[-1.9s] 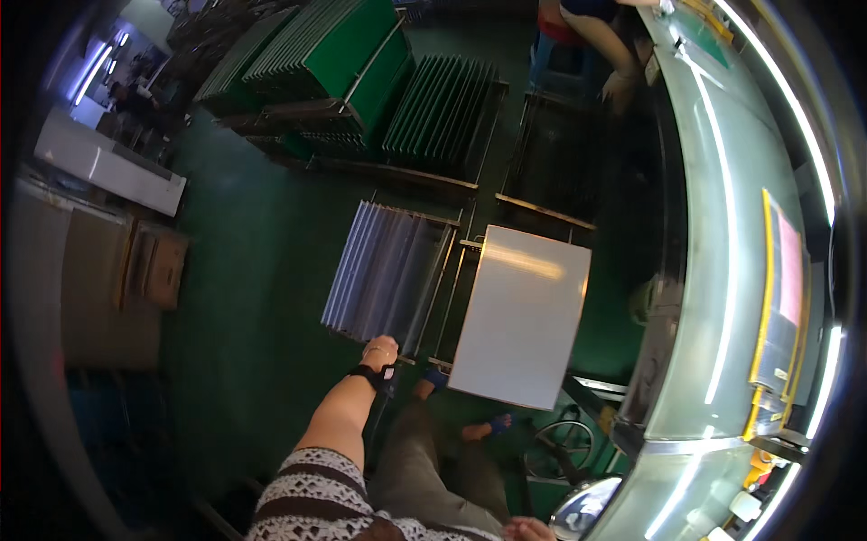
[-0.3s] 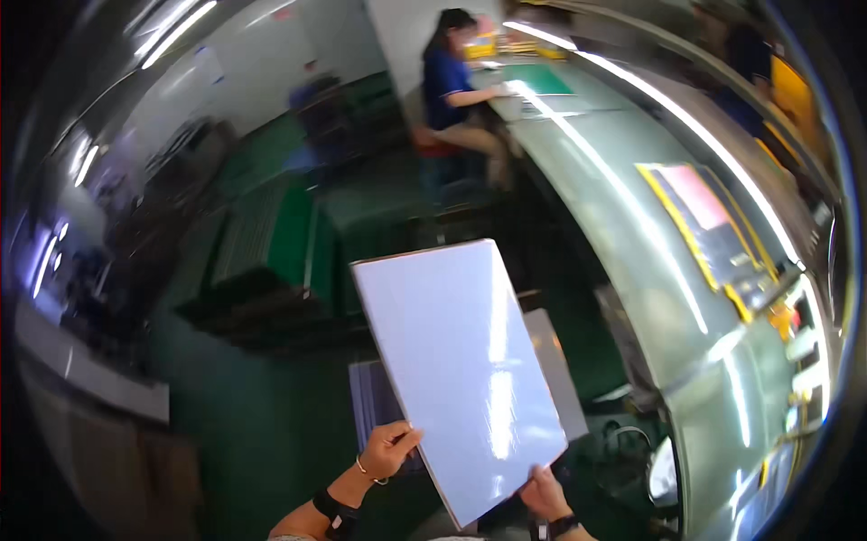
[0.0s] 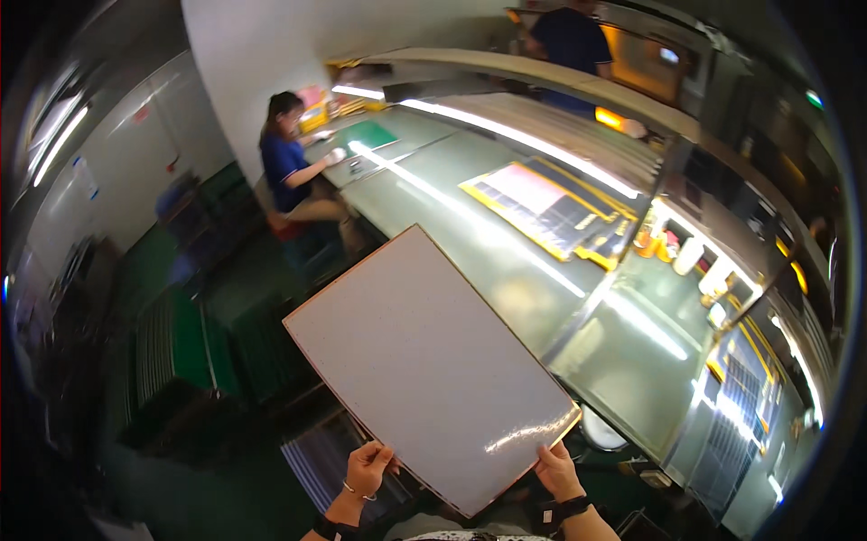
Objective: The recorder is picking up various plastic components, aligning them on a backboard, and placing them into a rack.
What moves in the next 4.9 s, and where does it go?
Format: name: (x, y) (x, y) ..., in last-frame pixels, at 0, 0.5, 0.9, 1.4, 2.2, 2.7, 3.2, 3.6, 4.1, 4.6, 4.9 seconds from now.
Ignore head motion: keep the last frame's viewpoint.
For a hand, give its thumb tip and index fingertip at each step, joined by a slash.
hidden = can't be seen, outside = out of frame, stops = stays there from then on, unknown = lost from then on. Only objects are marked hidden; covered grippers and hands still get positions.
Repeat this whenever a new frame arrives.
white copper-edged backboard: (431, 368) (556, 318) (609, 372) (591, 386) (624, 385) stops
clear film with faint dot pattern: hidden (735, 436) (735, 436) (735, 436) (737, 437) (731, 435) (781, 438) hidden (762, 443) (724, 373) (723, 332)
left hand: (389, 449)/(391, 458) (477, 368)/(492, 357) (551, 398)/(556, 404) (552, 402)/(544, 417) (710, 458)/(697, 472) (691, 461)/(684, 473) (667, 473)/(662, 488) (715, 449)/(708, 425) (712, 399)/(709, 406) (680, 313)/(680, 319) (670, 252)/(668, 261)
right hand: (542, 446)/(542, 430) (616, 433)/(622, 421) (674, 418)/(672, 408) (683, 484)/(699, 477) (714, 471)/(707, 472) (728, 461)/(720, 464) unknown

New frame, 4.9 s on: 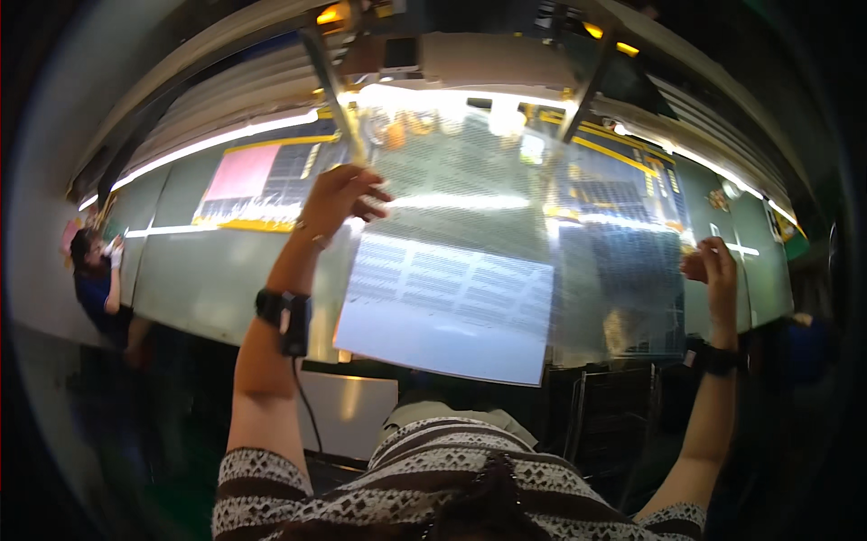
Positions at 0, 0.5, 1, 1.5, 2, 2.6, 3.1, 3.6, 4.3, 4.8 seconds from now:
clear film with faint dot pattern: (522, 223) (445, 252) (483, 214) (587, 242) (606, 309) (597, 286) stops
clear film with black bar pattern: (626, 277) (626, 277) (626, 277) (702, 286) (734, 341) (723, 369) (507, 316) (441, 325) (452, 307) (450, 305)
left hand: (371, 175)/(380, 182) (302, 185)/(317, 184) (278, 80)/(303, 81) (488, 142)/(480, 144) (571, 250)/(569, 253) (621, 318)/(624, 321) (387, 284)/(391, 287) (333, 306)/(337, 309) (348, 263)/(349, 266) (350, 266)/(350, 270)
right hand: (706, 242)/(698, 247) (606, 346)/(609, 339) (583, 355)/(602, 337) (772, 345)/(766, 345) unknown

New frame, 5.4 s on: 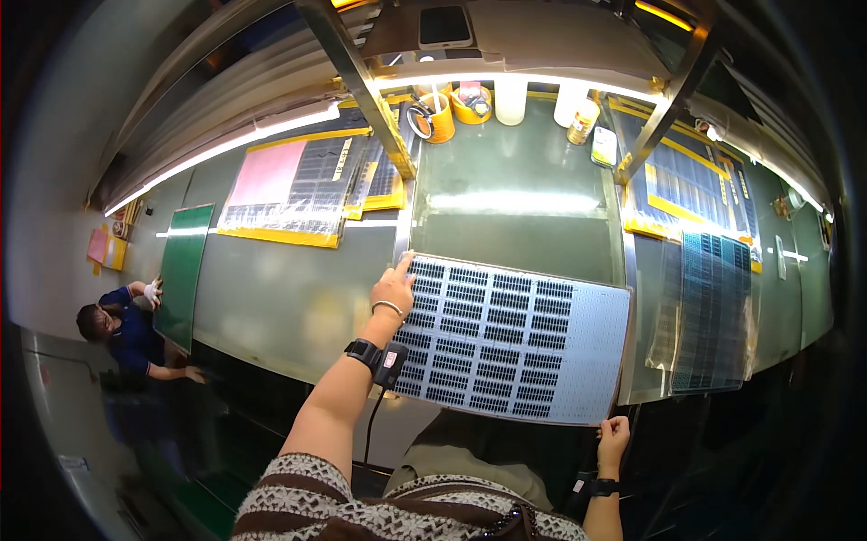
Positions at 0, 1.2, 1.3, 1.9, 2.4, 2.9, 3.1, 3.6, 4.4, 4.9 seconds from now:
white copper-edged backboard: (508, 341) (508, 341) (508, 341) (508, 341) (514, 350) (519, 360) (522, 363) (525, 345) stops
clear film with black bar pattern: (505, 341) (520, 352) (520, 352) (520, 352) (512, 348) (515, 357) hidden hidden hidden hidden
left hand: (411, 279)/(411, 252) (421, 299)/(411, 273) (423, 299)/(411, 273) (430, 330)/(402, 303) (399, 396)/(406, 400) (381, 392)/(385, 393) (296, 349)/(318, 345) (503, 374)/(483, 336) (633, 361)/(618, 344) (645, 368)/(640, 371)
right hand: (605, 421)/(609, 424) (627, 314)/(630, 292) (627, 315)/(631, 292) (625, 432)/(626, 421) (635, 406)/(636, 400) (635, 389)/(623, 383) (686, 338)/(678, 335) (657, 293)/(653, 290) (656, 400)/(674, 378) (674, 390)/(679, 380)

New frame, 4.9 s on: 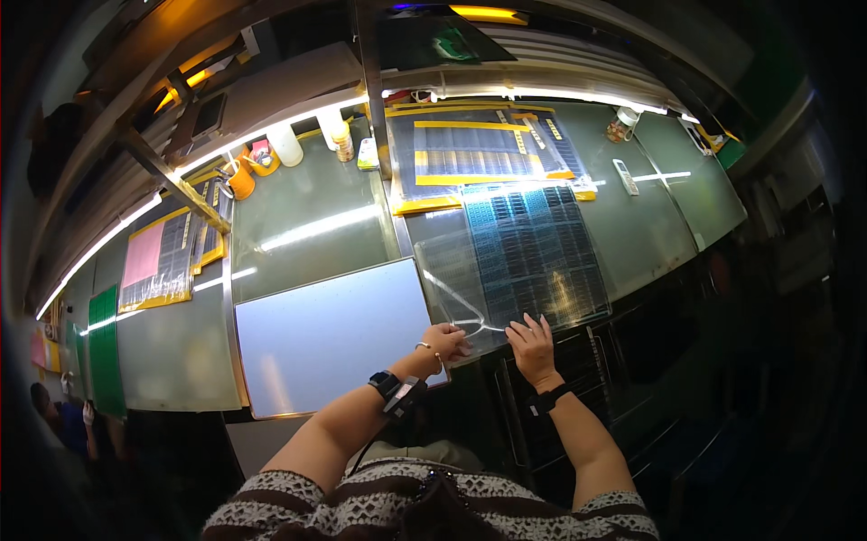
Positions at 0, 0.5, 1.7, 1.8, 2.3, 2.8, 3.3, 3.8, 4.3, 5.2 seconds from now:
clear film with faint dot pattern: (474, 277) (437, 295) (337, 352) (338, 347) (336, 344) (328, 346) (331, 347) stops
left hand: (464, 329)/(464, 334) (345, 350)/(353, 348) (265, 429)/(263, 429) (263, 424)/(261, 426) (265, 424)/(258, 423) (259, 422)/(255, 424) (269, 419)/(264, 421) (270, 421)/(280, 428) (266, 419)/(256, 417) (272, 316)/(247, 302)
right hand: (511, 340)/(510, 329) (564, 315)/(561, 302) (462, 393)/(463, 390) (461, 384)/(462, 383) (457, 380)/(464, 379) (455, 378)/(460, 377) (466, 377)/(471, 376) (453, 354)/(440, 331) (429, 280)/(424, 257) (463, 363)/(459, 338)

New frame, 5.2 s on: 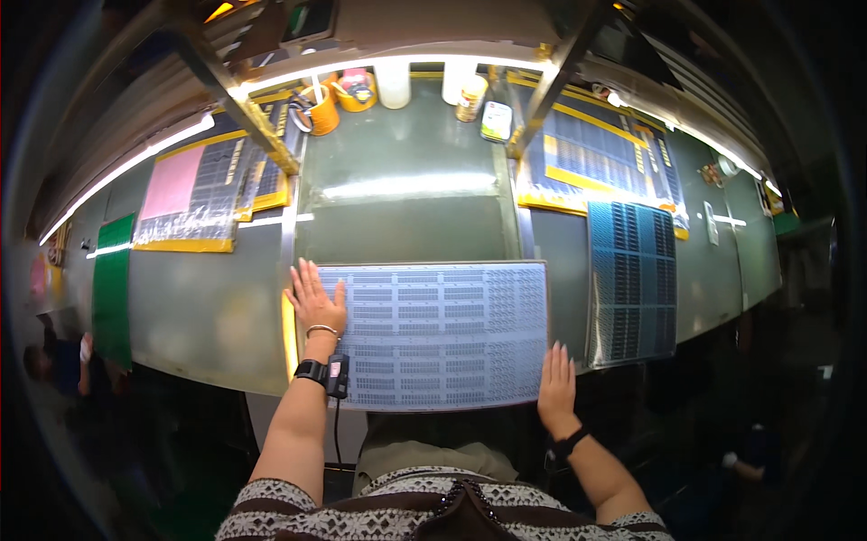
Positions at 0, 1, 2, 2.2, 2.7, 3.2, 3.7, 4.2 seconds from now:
white copper-edged backboard: (427, 335) (438, 341) (95, 44) (168, 1) (136, 22) stops
clear film with faint dot pattern: (427, 335) (438, 341) (95, 44) (168, 1) (136, 22) stops
blue slotted panel: (633, 281) (633, 281) (633, 281) (633, 281) (633, 281) (629, 295) (603, 319) (583, 322)
clear film with black grid pattern: (633, 281) (633, 281) (633, 281) (633, 281) (633, 281) (629, 295) (603, 319) (641, 318)
left hand: (341, 285)/(311, 263) (313, 392)/(322, 396) (279, 366)/(291, 362) (268, 357)/(281, 352) (333, 351)/(344, 349) (488, 358)/(492, 361) (556, 360)/(568, 373) (545, 358)/(541, 356)
right hand: (549, 377)/(552, 351) (546, 376)/(535, 374) (163, 78)/(169, 71) (143, 68)/(147, 59) (192, 224)/(212, 227) (550, 368)/(585, 340) (560, 416)/(575, 387) (652, 377)/(648, 370)

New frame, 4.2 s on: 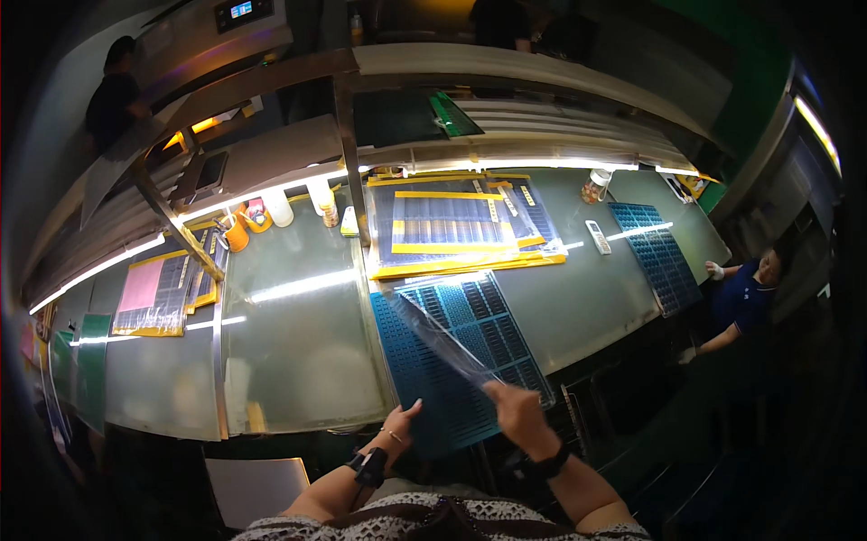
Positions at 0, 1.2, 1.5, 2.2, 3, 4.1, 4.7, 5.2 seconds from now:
blue slotted panel: (447, 362) (317, 396) (320, 395) (322, 389) (295, 400) (239, 404) (248, 398) (281, 400)
clear film with black grid pattern: (471, 338) (411, 324) (444, 307) (461, 314) (496, 308) stops
left hand: (417, 400)/(421, 402) (310, 447)/(306, 437) (308, 451)/(305, 442) (299, 440)/(297, 431) (264, 461)/(265, 450) (257, 439)/(288, 424) (274, 433)/(309, 419) (307, 423)/(320, 421)
right hand: (504, 388)/(497, 383) (426, 398)/(424, 382) (467, 389)/(478, 377) (433, 382)/(441, 399) (488, 390)/(476, 420) (319, 481)/(313, 470) (316, 460)/(321, 440) (318, 441)/(324, 440)

